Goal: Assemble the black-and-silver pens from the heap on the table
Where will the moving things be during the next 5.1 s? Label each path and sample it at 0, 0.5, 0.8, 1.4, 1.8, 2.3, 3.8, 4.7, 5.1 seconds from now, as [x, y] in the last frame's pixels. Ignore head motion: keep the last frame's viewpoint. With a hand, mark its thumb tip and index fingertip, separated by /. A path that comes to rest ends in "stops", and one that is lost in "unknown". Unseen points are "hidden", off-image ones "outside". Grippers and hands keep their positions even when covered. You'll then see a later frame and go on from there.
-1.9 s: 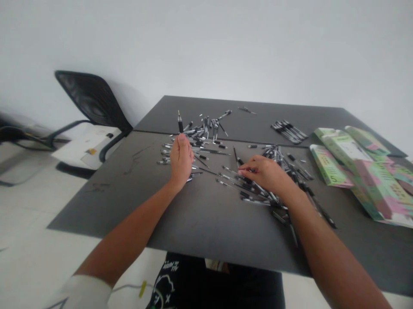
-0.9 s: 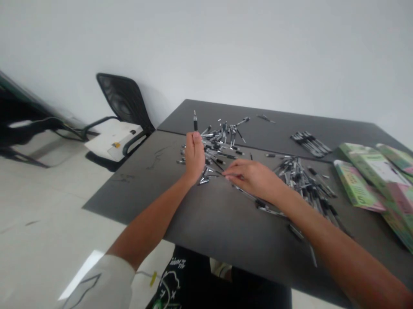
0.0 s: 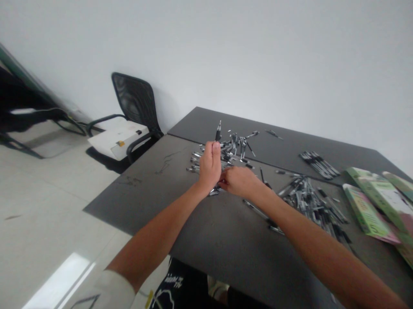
black-and-silver pen: [218, 136] [259, 170] [270, 188] [274, 195] [273, 196] [275, 198] [280, 197] [275, 196] [275, 196]
silver cone pen tip: hidden [292, 176] [305, 188] [300, 194] [303, 195] [307, 197] [293, 190] [284, 187] [285, 187]
left hand: [217, 143]/[218, 153] [255, 177]/[250, 184] [265, 193]/[258, 198] [271, 199]/[261, 204] [270, 200]/[259, 205] [271, 202]/[260, 207] [274, 204]/[265, 208] [275, 206]/[268, 213] [274, 208]/[269, 213]
right hand: [222, 182]/[221, 183] [291, 175]/[285, 175] [304, 189]/[296, 182] [304, 194]/[296, 191] [306, 196]/[301, 192] [308, 198]/[304, 194] [295, 193]/[283, 178] [300, 186]/[274, 178] [303, 188]/[278, 182]

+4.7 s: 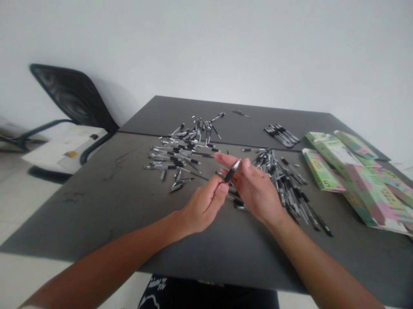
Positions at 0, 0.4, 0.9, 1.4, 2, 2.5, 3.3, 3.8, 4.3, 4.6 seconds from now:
black-and-silver pen: [229, 175] [230, 175] [229, 176] [228, 176] [229, 176] [219, 166] [170, 134] [184, 140] [188, 142] [188, 142]
silver cone pen tip: [237, 164] [237, 164] [235, 166] [236, 165] [236, 165] [224, 155] [169, 125] [185, 132] hidden hidden
left hand: [227, 187]/[225, 195] [227, 188]/[226, 195] [227, 189]/[227, 196] [225, 187]/[227, 196] [225, 187]/[226, 195] [216, 176]/[223, 180] [170, 134]/[175, 152] [183, 142]/[190, 152] [187, 146]/[195, 155] [187, 145]/[193, 154]
right hand: [245, 160]/[222, 157] [246, 161]/[224, 161] [233, 168]/[228, 164] [234, 168]/[226, 164] [233, 169]/[228, 164] [235, 167]/[239, 140] [228, 192]/[228, 190] [230, 200]/[230, 198] [233, 201]/[233, 199] [243, 197]/[244, 194]

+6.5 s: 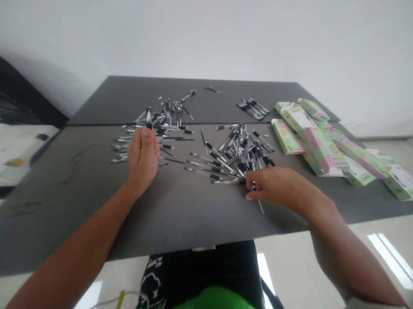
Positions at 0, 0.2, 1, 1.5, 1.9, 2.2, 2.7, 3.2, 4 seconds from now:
black-and-silver pen: [149, 125] [149, 125] [167, 136] [201, 163] [199, 161] [201, 163] [204, 164] [201, 162] [201, 161]
silver cone pen tip: [149, 116] [149, 115] [188, 143] [209, 157] [206, 155] [208, 158] [210, 160] hidden hidden
clear pen cap with black clip: [254, 185] [256, 187] [241, 165] [220, 142] [223, 142] [222, 145] [221, 150] [210, 156] [209, 157]
left hand: [145, 127]/[154, 145] [147, 128]/[155, 146] [171, 145]/[172, 159] [199, 167]/[196, 177] [197, 164]/[194, 178] [199, 165]/[196, 180] [201, 167]/[199, 180] [200, 165]/[200, 172] [200, 165]/[198, 172]
right hand: [250, 195]/[251, 189] [251, 195]/[254, 192] [239, 173]/[242, 175] [213, 142]/[212, 145] [219, 140]/[214, 144] [215, 145]/[213, 148] [215, 154]/[213, 156] [214, 155]/[203, 154] [213, 155]/[203, 157]

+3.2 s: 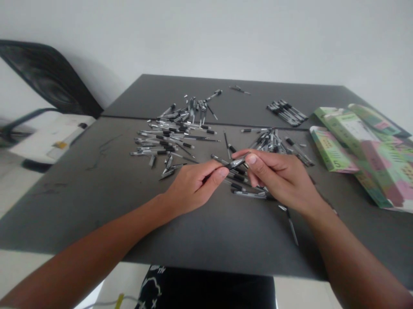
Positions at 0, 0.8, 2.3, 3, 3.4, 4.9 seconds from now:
black-and-silver pen: [226, 168] [226, 167] [299, 103] [269, 111] [271, 112] hidden
clear pen cap with black clip: [238, 162] [236, 163] [318, 73] hidden hidden hidden
left hand: [225, 171]/[223, 179] [225, 172]/[220, 179] [206, 161]/[222, 158] [214, 174]/[225, 168] [220, 175]/[224, 173] [168, 146]/[167, 146]
right hand: [245, 161]/[230, 158] [244, 161]/[229, 162] [300, 87]/[284, 107] [271, 114]/[273, 110] [277, 117]/[281, 112] [280, 138]/[278, 145]

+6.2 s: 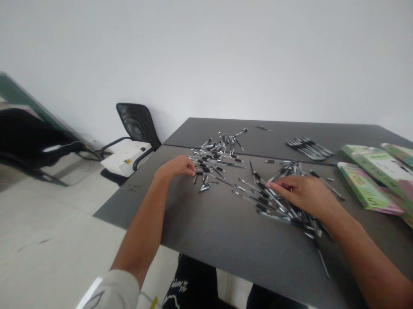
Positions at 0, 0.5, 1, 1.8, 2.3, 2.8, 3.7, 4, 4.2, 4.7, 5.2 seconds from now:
clear pen barrel with black grip: hidden [201, 149] [207, 150] [233, 170] [244, 186] [251, 193] [252, 185] [236, 167] [228, 158] stops
thin ink refill: [225, 182] [225, 182] [224, 179] [273, 166] [301, 169] [307, 186] [266, 174] [241, 149] [231, 139] [232, 138] [235, 141]
left hand: [193, 174]/[193, 174] [199, 153]/[201, 153] [210, 149]/[212, 148] [238, 168]/[240, 167] [250, 185]/[252, 185] [256, 194]/[257, 192] [251, 188]/[252, 187] [235, 170]/[235, 169] [229, 162]/[227, 161] stops
right hand: [270, 185]/[271, 189] [232, 186]/[231, 184] [229, 182]/[229, 184] [285, 169]/[276, 163] [330, 154]/[307, 159] [362, 166]/[331, 180] [309, 168]/[289, 163] [279, 195]/[279, 194] [287, 210]/[284, 209] [309, 232]/[305, 230] [318, 241]/[314, 237]

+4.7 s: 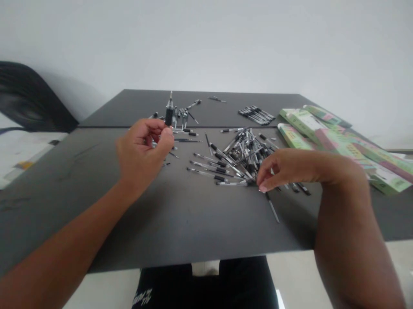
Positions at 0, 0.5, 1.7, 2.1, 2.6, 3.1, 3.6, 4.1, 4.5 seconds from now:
clear pen barrel with black grip: [168, 123] [171, 126] [202, 151] [208, 154] [209, 156] [210, 156] [210, 155] [212, 153] [215, 156]
thin ink refill: [171, 97] [177, 101] [217, 132] [223, 139] [224, 141] [223, 140] hidden hidden hidden
silver cone pen tip: hidden [262, 192] [236, 127] [233, 128] [232, 127] [229, 131] [221, 140] [220, 137] [220, 143]
left hand: [169, 130]/[168, 129] [171, 134]/[170, 130] [193, 157]/[195, 158] [198, 160]/[201, 163] [200, 162]/[203, 164] [201, 163]/[203, 166] [201, 162]/[203, 163] [205, 164]/[208, 167] [209, 167]/[213, 172]
right hand: [263, 189]/[260, 188] [269, 194]/[266, 192] [236, 123]/[228, 138] [237, 124]/[229, 126] [234, 123]/[229, 124] [231, 125]/[221, 130] [223, 133]/[215, 136] [229, 132]/[214, 124] [227, 134]/[208, 131]

